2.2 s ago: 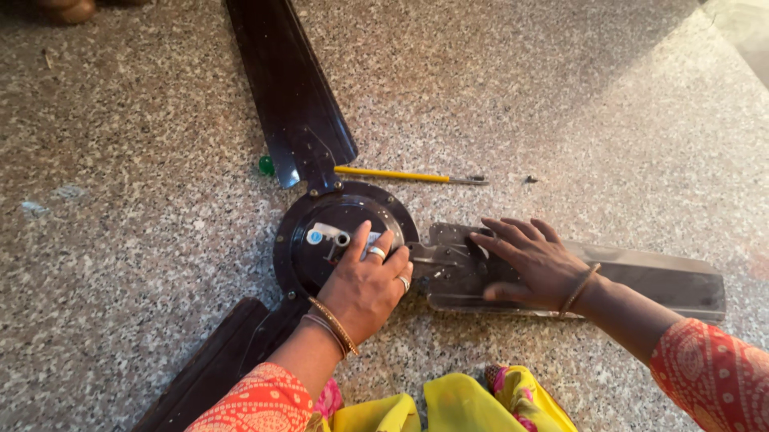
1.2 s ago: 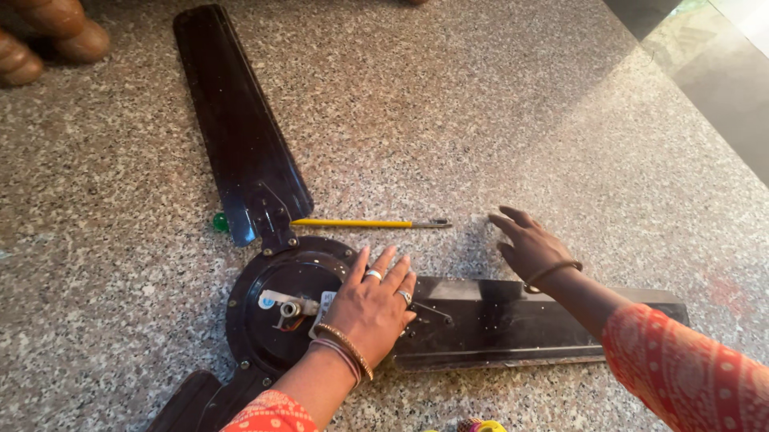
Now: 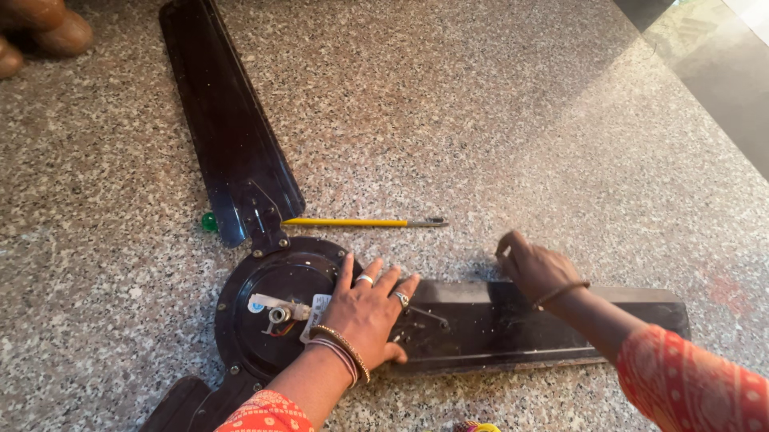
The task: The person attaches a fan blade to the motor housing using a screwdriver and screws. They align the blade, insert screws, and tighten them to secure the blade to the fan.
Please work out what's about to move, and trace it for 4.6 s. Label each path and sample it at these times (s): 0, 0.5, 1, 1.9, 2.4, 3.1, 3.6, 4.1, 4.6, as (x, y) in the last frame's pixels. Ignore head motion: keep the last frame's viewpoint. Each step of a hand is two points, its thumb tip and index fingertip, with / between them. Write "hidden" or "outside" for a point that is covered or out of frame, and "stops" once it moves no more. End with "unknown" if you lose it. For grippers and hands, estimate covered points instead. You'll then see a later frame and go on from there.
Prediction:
small metal screw: (506, 251) (528, 282) (489, 282) hidden hidden hidden hidden (397, 293) (401, 287)
small metal screw: (435, 220) (435, 220) (435, 220) hidden hidden (440, 254) (459, 260) (477, 266) (477, 266)
left hand: (404, 362)/(414, 273) (404, 372)/(422, 288) (420, 338)/(434, 280) (405, 292)/(395, 287) (403, 295)/(394, 290) (404, 299)/(393, 294) (404, 300)/(393, 295) (404, 298)/(395, 293) (403, 291)/(402, 281)
right hand: (501, 254)/(508, 255) (520, 287)/(525, 278) (474, 284)/(477, 280) (433, 263)/(405, 244) (456, 266)/(430, 240) (462, 253)/(432, 246) (479, 254)/(462, 242) (506, 254)/(509, 253) (491, 250)/(490, 251)

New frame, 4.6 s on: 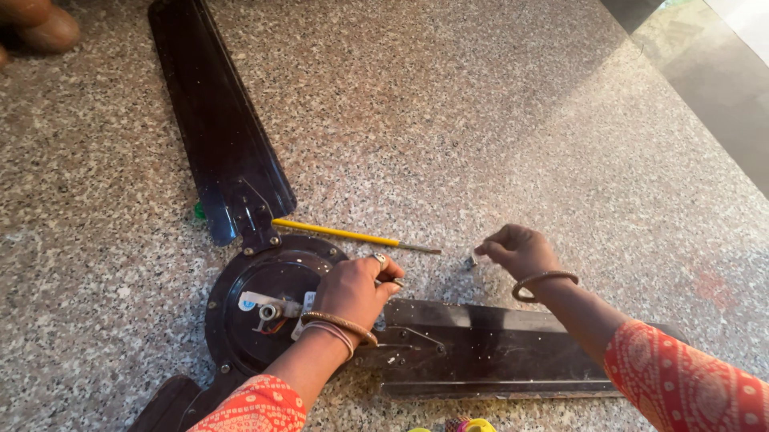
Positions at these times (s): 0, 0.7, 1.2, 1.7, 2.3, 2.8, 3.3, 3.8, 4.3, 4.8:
small metal screw: (398, 282) (409, 271) (422, 278) (428, 274) (439, 278) (437, 278) (425, 281) (423, 277) (424, 279) (394, 281)
small metal washer: (477, 256) (486, 232) (432, 267) (435, 269) (440, 276) (438, 277) (426, 279) (424, 275) hidden hidden
left hand: (399, 286)/(398, 276) (408, 279)/(408, 263) (421, 292)/(419, 278) (425, 288)/(425, 275) (424, 282)/(426, 277) (420, 278)/(421, 280) (410, 280)/(413, 283) (408, 276)/(410, 276) (410, 282)/(413, 282) (400, 288)/(410, 288)
right hand: (485, 246)/(485, 247) (494, 237)/(491, 234) (449, 269)/(446, 269) (449, 275)/(445, 274) (452, 287)/(446, 278) (446, 292)/(447, 279) (434, 299)/(436, 288) (431, 295)/(437, 285) (429, 295)/(428, 277) (418, 301)/(413, 279)

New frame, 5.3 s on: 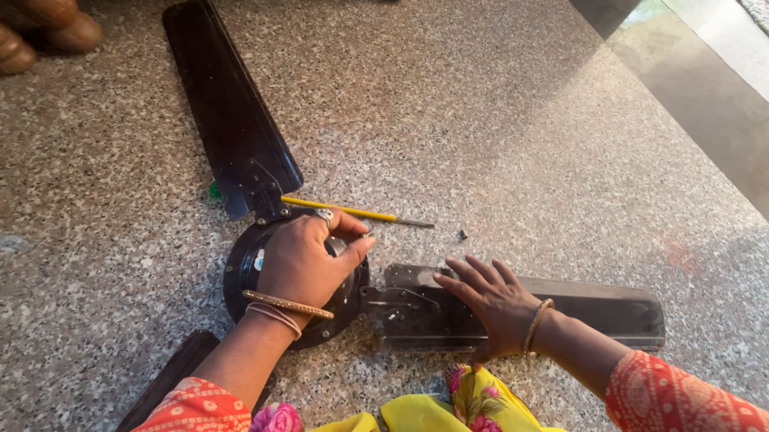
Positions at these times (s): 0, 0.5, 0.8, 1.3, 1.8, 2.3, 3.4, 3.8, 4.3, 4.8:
dark brown fan blade: (514, 311) (514, 309) (543, 263) (627, 196) (580, 215) (532, 184) (442, 104) (445, 88) (445, 65) (435, 82)
small metal screw: (368, 235) (345, 247) (347, 245) (351, 235) hidden hidden hidden hidden hidden hidden
left hand: (369, 244)/(358, 236) (346, 252)/(337, 245) (347, 251)/(339, 242) (353, 243)/(342, 236) (366, 230)/(373, 230) (388, 192)/(371, 220) (306, 160)/(316, 186) (300, 155)/(302, 186) stops
right hand: (474, 372)/(434, 272) (483, 358)/(439, 275) (512, 309)/(492, 216) (579, 234)/(600, 131) (528, 265)/(513, 169) (490, 242)/(456, 145) (465, 249)/(466, 231) (478, 242)/(478, 239) (477, 246)/(479, 245) (463, 201)/(455, 185)

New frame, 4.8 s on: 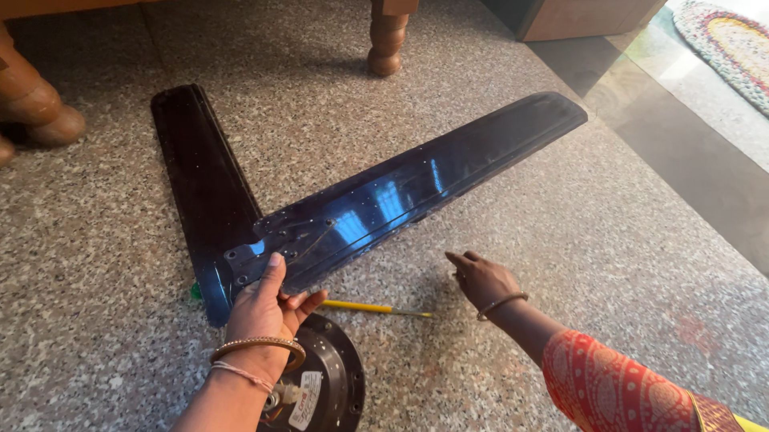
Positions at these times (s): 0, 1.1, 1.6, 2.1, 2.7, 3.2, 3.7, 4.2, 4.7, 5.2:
dark brown fan blade: (415, 187) (383, 195) (381, 210) (379, 222) (444, 270) (473, 287) (516, 330) (518, 341) (525, 360) (520, 364)
left hand: (274, 257)/(278, 289) (261, 259)/(268, 286) (258, 272)/(269, 294) (252, 281)/(264, 303) (332, 308)/(348, 324) (351, 348)/(356, 368) (355, 394)/(353, 395) (283, 393)/(298, 376) (302, 403)/(296, 376) (342, 339)/(338, 335)
right hand: (459, 275)/(449, 257) (452, 274)/(445, 271) (469, 332)/(463, 328) (471, 326)/(461, 313) (503, 267)/(495, 270) (512, 296)/(507, 299) (548, 344)/(550, 348) (553, 364)/(555, 366) (553, 391)/(553, 392) (550, 398)/(551, 415)

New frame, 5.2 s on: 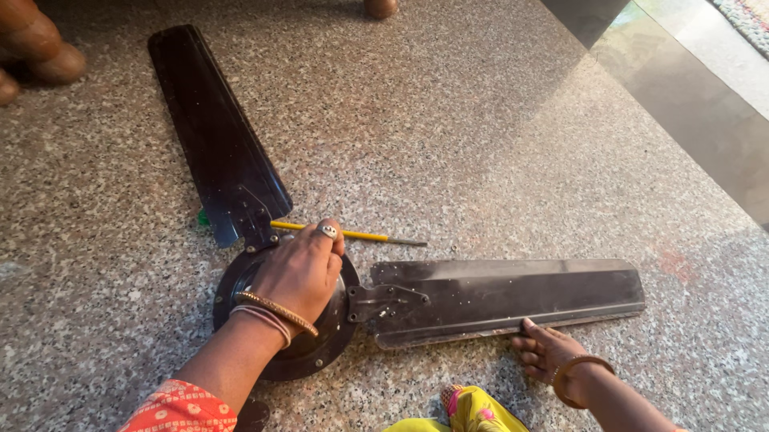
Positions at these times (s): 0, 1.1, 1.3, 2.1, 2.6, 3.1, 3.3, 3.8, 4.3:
dark brown fan blade: (505, 298) (502, 303) (507, 318) (511, 331) (511, 331) (504, 304) (505, 298) (504, 307) (508, 307)
left hand: (336, 249)/(332, 247) (355, 248)/(350, 244) (350, 242)/(343, 241) (351, 248)/(344, 246) (357, 259)/(351, 256) (363, 273)/(352, 262) (362, 276)/(347, 266) (346, 281)/(344, 273) (343, 300)/(342, 290)
right hand: (530, 322)/(530, 337) (458, 355)/(415, 278) (457, 366)/(418, 282) (443, 262)/(446, 261) (450, 393)/(405, 294) (443, 354)/(399, 281) (441, 343)/(400, 271) (443, 361)/(396, 287) (444, 357)/(398, 283)

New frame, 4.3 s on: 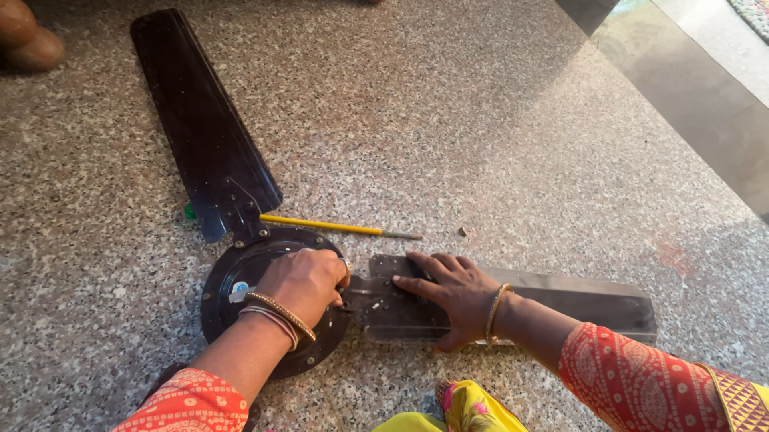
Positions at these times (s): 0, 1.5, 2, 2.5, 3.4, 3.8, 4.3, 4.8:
dark brown fan blade: (507, 304) (529, 303) stops
left hand: (338, 295)/(338, 285) (345, 310)/(348, 304) (342, 311)/(347, 305) (344, 301)/(341, 309) (339, 306)/(339, 302) (346, 303)/(343, 308) (347, 319)/(347, 292) (345, 320)/(343, 302)

